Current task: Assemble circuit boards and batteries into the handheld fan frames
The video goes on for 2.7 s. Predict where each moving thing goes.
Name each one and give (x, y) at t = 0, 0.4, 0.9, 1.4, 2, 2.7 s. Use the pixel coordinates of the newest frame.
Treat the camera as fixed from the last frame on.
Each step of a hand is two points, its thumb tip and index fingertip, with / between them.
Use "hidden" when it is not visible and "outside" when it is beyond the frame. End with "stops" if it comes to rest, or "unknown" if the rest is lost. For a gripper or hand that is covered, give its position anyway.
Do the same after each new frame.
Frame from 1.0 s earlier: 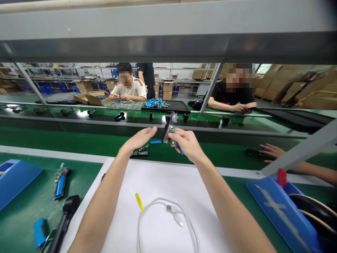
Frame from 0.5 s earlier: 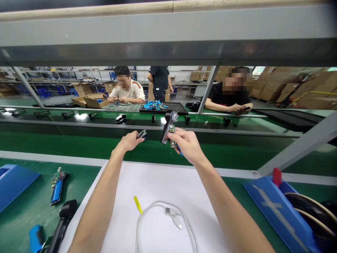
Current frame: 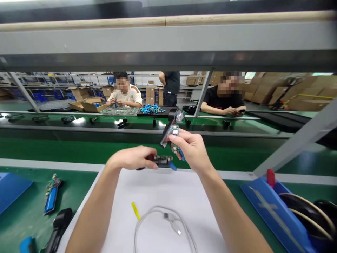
black fan frame with wired circuit board and blue battery: (172, 129) (173, 129) (162, 137) (148, 127) (156, 129) (151, 127)
black fan frame with wired circuit board and blue battery: (159, 162) (159, 181) (154, 191) stops
left hand: (158, 167)/(154, 163) (154, 191)/(160, 181) (163, 132)/(170, 139) (158, 137)/(152, 128) (167, 135)/(162, 126) (163, 128)/(158, 122)
right hand: (169, 135)/(168, 148) (170, 135)/(168, 147) (166, 143)/(165, 154) (175, 143)/(171, 131) (174, 133)/(172, 123) (159, 141)/(155, 127)

